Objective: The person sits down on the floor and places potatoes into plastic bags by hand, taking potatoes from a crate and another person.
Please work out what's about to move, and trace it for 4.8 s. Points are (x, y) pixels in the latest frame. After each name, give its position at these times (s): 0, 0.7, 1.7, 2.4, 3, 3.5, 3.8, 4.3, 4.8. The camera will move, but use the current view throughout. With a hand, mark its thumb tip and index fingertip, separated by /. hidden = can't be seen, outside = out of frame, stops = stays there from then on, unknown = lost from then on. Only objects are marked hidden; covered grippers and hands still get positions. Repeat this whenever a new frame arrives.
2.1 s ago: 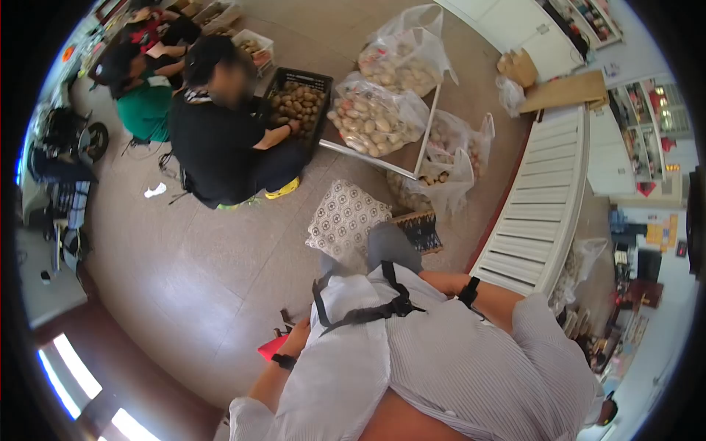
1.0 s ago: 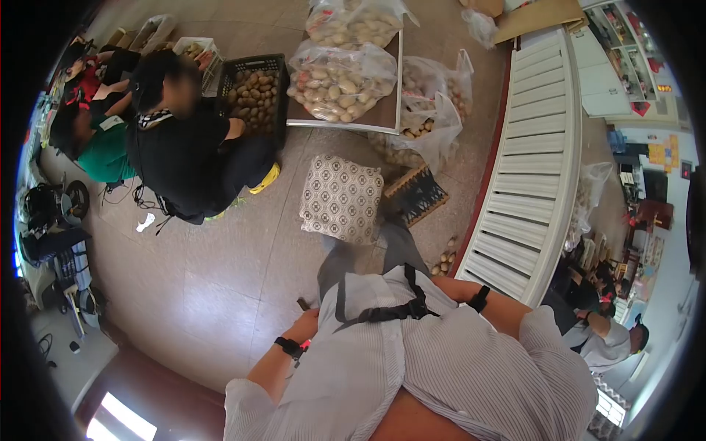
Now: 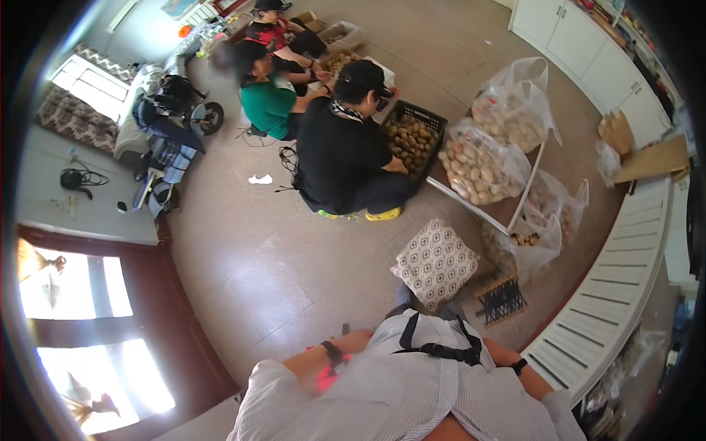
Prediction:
left hand: (380, 341)/(380, 337) (420, 325)/(412, 324) (366, 235)/(367, 244) (371, 215)/(371, 227) (440, 212)/(440, 223) (431, 204)/(434, 191) (435, 186)/(440, 181) (443, 189)/(448, 183) (468, 197)/(477, 188)
right hand: (470, 352)/(465, 344) (506, 344)/(499, 328) (452, 249)/(455, 243) (466, 226)/(464, 228) (522, 237)/(512, 238) (493, 203)/(493, 200) (494, 152)/(503, 142) (478, 204)/(481, 205) (478, 235)/(482, 234)

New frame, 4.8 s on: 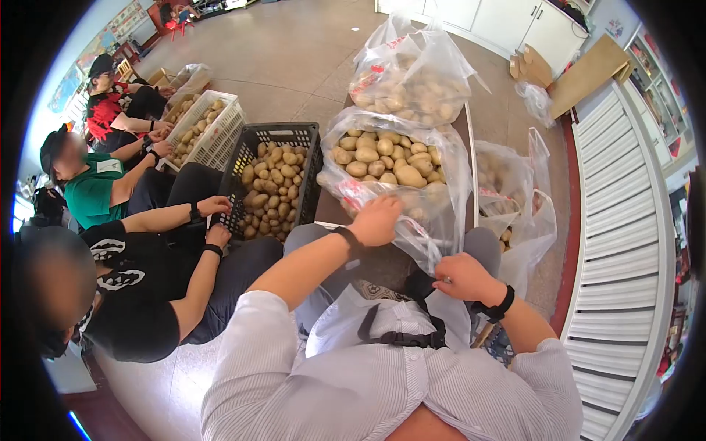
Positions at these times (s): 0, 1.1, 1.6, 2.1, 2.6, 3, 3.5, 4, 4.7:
left hand: (390, 220)/(400, 198) (391, 226)/(395, 225) (396, 230)/(400, 229) (410, 262)/(411, 258) (347, 129)/(323, 134) (353, 127)/(353, 135) (415, 154)/(411, 155) (338, 136)/(327, 129) (353, 138)/(346, 127)
right hand: (438, 285)/(445, 279) (459, 347)/(460, 349) (437, 237)/(438, 230) (372, 223)/(385, 229) (381, 211)/(393, 221) (385, 214)/(398, 217) (399, 163)/(397, 149) (448, 147)/(443, 148) (467, 140)/(461, 145)

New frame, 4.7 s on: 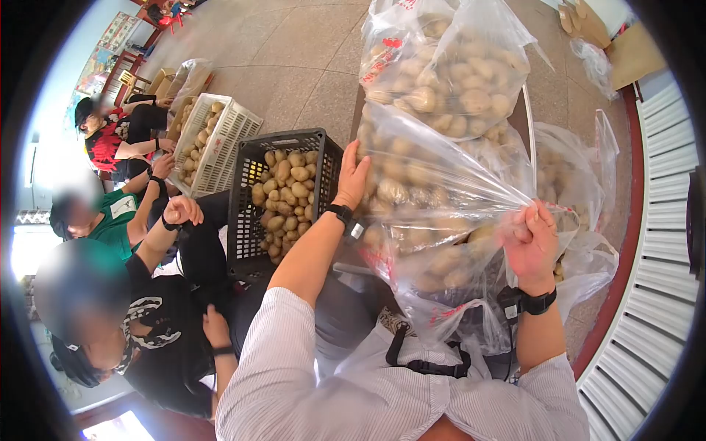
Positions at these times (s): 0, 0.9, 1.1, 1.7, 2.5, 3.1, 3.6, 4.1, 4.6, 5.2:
clear plastic bag of potatoes: (436, 209) (445, 206) (436, 206) (439, 243) (439, 232) (434, 217) (432, 209) (438, 223) (439, 228) (437, 236)
potato: hidden hidden hidden hidden hidden hidden hidden hidden (468, 275) (384, 289)
left hand: (368, 156)/(358, 138) (363, 186)/(360, 176) (352, 201)/(341, 193) (152, 310)/(160, 325) (406, 285)/(407, 266) (389, 266)/(386, 261) (391, 278)/(388, 271) (401, 284)/(398, 276) (416, 284)/(410, 268) (380, 266)/(397, 265)
right hand: (531, 208)/(520, 217) (400, 299)/(410, 299) (395, 310)/(403, 309) (417, 316)/(426, 310) (375, 322)/(376, 315) (402, 302)/(400, 293) (438, 279)/(440, 260) (445, 292)/(458, 269) (461, 282)/(468, 258) (554, 263)/(645, 172)

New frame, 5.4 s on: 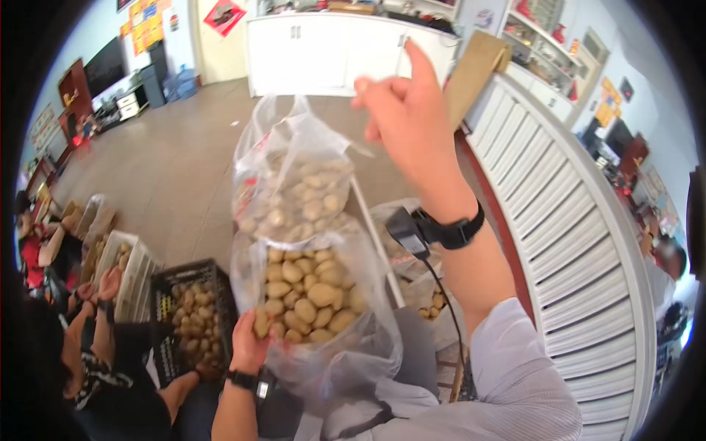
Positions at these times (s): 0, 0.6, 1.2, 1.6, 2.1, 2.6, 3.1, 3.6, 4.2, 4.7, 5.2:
potato: (261, 324) (211, 325) hidden hidden hidden hidden hidden hidden hidden hidden hidden
potato: hidden (302, 312) (298, 307) (298, 307) (263, 322) (209, 319) (202, 331) hidden hidden hidden hidden
large potato: (323, 294) (323, 294) (323, 294) (323, 294) (323, 294) (323, 294) (318, 295) (320, 296) (293, 324) (265, 328) (207, 332)
left hand: (249, 306)/(262, 306) (199, 316)/(203, 314) (205, 329)/(206, 332) (225, 309)/(227, 305) (251, 308)/(260, 311) (199, 312)/(206, 311) (191, 327)/(196, 325) (198, 328)/(200, 329) (259, 312)/(266, 312) (251, 318)/(261, 320) (194, 328)/(201, 325)
right hand: (360, 85)/(401, 60) (310, 314)/(301, 293) (305, 322)/(292, 307) (301, 310)/(290, 299) (272, 316)/(269, 304) (312, 310)/(303, 292) (319, 306)/(313, 284) (315, 303)/(320, 282) (293, 307)/(288, 323) (301, 319)/(305, 320) (324, 327)/(316, 317)

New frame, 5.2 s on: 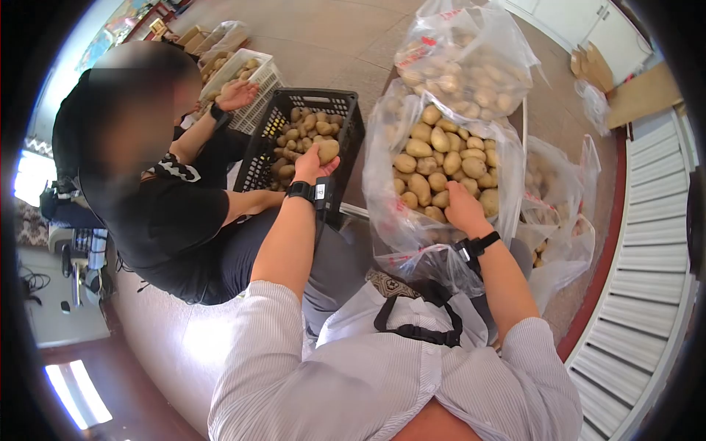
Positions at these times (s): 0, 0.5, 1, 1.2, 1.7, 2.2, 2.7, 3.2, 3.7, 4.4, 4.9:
large potato: (327, 150) (304, 163) hidden hidden hidden hidden hidden hidden hidden hidden hidden
potato: (442, 198) (446, 197) (437, 181) (414, 174) (373, 150) (320, 154) hidden hidden hidden hidden hidden
potato: hidden hidden hidden hidden (439, 178) (440, 203) (446, 187) (419, 179) (393, 163) (321, 154) hidden
left hand: (316, 139)/(323, 141) (317, 158)/(309, 158) (348, 133)/(351, 138) (385, 142)/(389, 150) (368, 135)/(375, 140) (314, 144)/(317, 143) (319, 163)/(313, 165) (353, 136)/(359, 142) (384, 148)/(390, 155) (312, 145)/(317, 142) (324, 162)/(314, 167)
right hand: (451, 200)/(449, 187) (446, 202)/(449, 185) (443, 169)/(441, 180) (422, 159)/(420, 173) (427, 194)/(434, 188) (434, 211)/(441, 197) (440, 191)/(441, 184) (422, 170)/(423, 181) (405, 165)/(402, 171) (404, 204)/(405, 195) (402, 203)/(409, 198)

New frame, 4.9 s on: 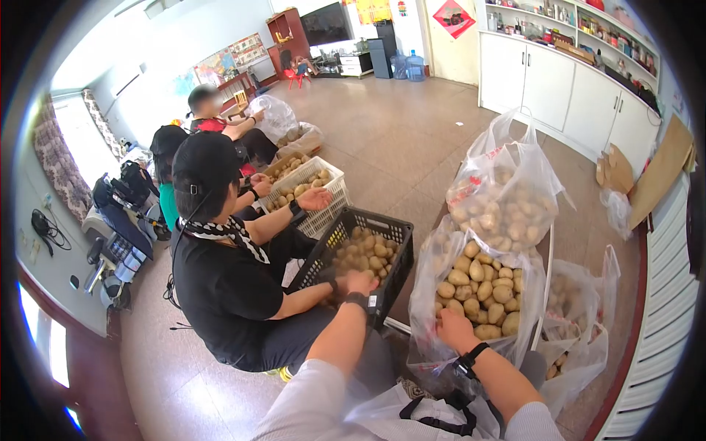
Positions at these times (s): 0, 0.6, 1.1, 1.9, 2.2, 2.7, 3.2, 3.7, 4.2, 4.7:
potato: (453, 309) (455, 310) (448, 293) (417, 279) (391, 271) (372, 274) hidden hidden hidden hidden
left hand: (377, 279)/(368, 281) (375, 280)/(366, 280) (418, 266)/(419, 268) (416, 265)/(421, 272) (387, 259)/(392, 262) (371, 266)/(375, 266) (370, 277)/(370, 278) (384, 264)/(384, 264) (387, 268)/(394, 269) (434, 275)/(438, 281)
right hand: (437, 321)/(443, 317) (455, 306)/(458, 300) (447, 298)/(447, 289) (443, 326)/(443, 321) (442, 338)/(443, 328) (441, 343)/(445, 329) (451, 334)/(448, 318) (449, 322)/(453, 313) (450, 323)/(457, 309) (454, 295)/(453, 292)

